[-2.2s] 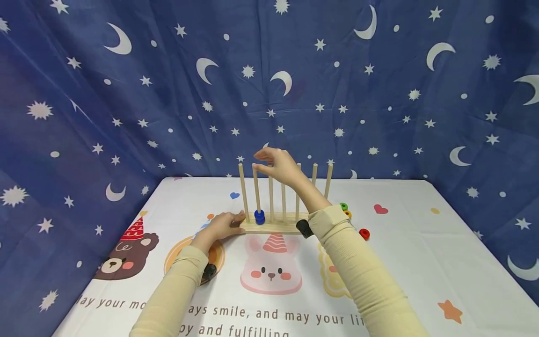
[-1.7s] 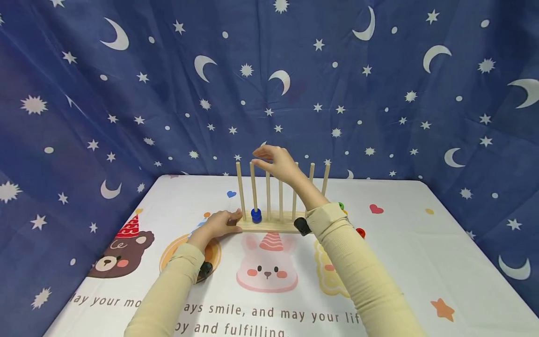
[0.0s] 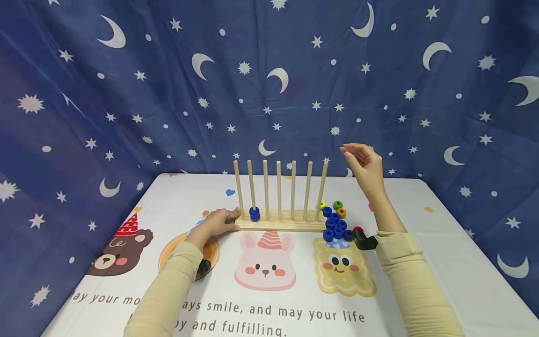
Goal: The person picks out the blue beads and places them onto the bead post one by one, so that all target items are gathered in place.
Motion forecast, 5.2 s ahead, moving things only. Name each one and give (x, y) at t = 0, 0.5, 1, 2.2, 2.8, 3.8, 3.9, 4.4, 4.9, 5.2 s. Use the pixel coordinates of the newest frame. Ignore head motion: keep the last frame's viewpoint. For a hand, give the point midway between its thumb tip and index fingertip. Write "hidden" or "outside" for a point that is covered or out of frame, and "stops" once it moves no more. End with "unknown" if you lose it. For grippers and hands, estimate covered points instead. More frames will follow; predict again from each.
right hand: (344, 149) (345, 155) (343, 165) (337, 209) (341, 219) (339, 224) stops

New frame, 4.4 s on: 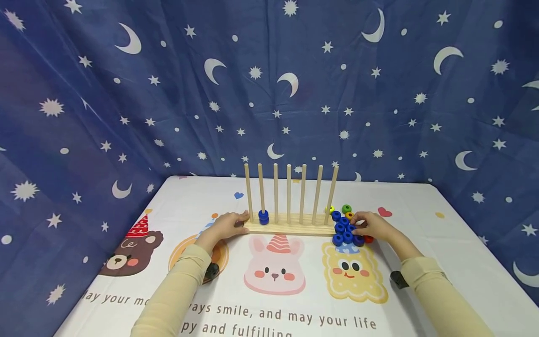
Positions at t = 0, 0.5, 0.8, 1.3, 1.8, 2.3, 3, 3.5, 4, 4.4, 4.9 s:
blue ring bead: (351, 227) (351, 227) (351, 227) (352, 227) (353, 226) (353, 226) (348, 224) (340, 225) (332, 225) (324, 225) (312, 224)
right hand: (350, 230) (350, 230) (351, 229) (351, 230) (352, 228) (351, 226) (346, 225) (337, 224) (331, 225) (322, 225) (310, 223)

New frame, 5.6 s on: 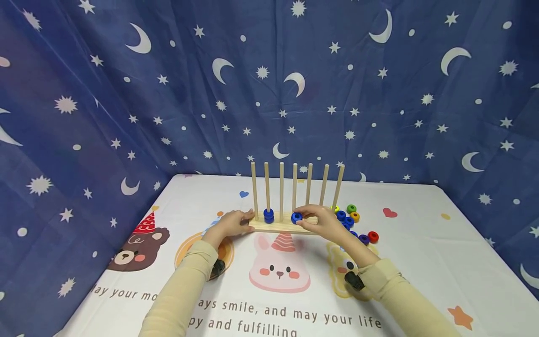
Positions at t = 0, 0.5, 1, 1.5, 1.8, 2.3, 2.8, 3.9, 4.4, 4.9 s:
blue ring bead: (296, 217) (285, 211) (278, 203) (275, 194) (271, 189) (264, 179) (268, 161) (269, 158) (266, 158) (268, 207)
right hand: (295, 216) (284, 211) (276, 203) (274, 194) (270, 189) (264, 179) (266, 161) (267, 158) stops

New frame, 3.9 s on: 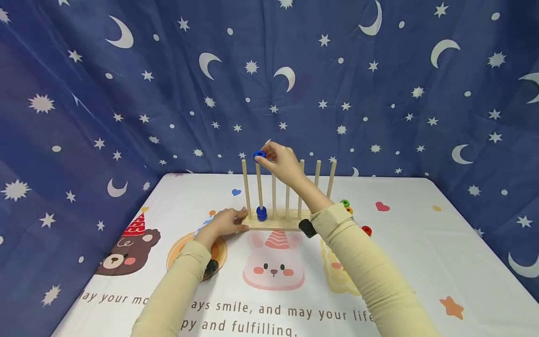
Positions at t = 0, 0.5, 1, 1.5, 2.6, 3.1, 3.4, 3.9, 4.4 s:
blue ring bead: (260, 155) (258, 155) (261, 205) stops
right hand: (258, 156) (255, 156) (257, 154) (260, 151) (274, 159) (302, 174) (309, 178) (326, 195) (340, 207)

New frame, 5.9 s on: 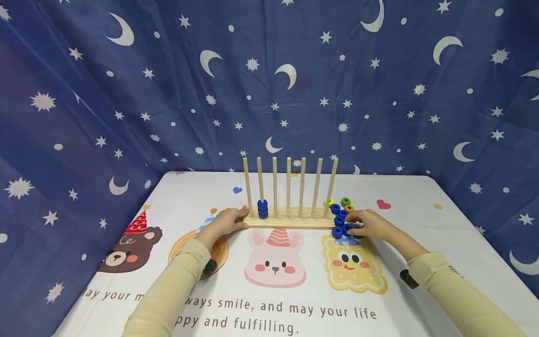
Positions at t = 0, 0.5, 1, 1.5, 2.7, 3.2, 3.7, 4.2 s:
blue ring bead: (348, 229) (347, 229) (347, 229) (346, 226) (340, 226) (332, 224) (327, 220) (322, 218)
right hand: (346, 228) (345, 229) (345, 230) (345, 228) (339, 226) (332, 225) (327, 221) (321, 218)

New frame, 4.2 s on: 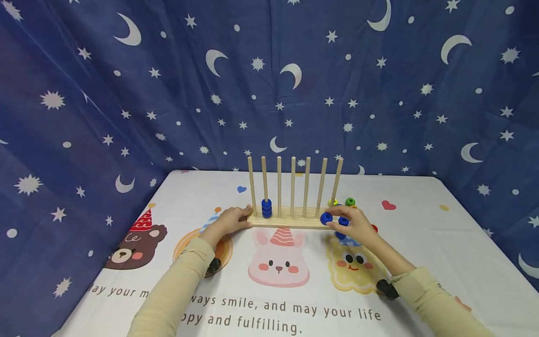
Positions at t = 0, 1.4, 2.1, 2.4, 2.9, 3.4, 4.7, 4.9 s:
blue ring bead: (326, 218) (297, 211) (285, 202) (277, 202) (269, 190) (265, 176) (262, 152) (264, 149)
right hand: (326, 218) (296, 210) (285, 203) (275, 203) (268, 191) (264, 176) (260, 151) (262, 150)

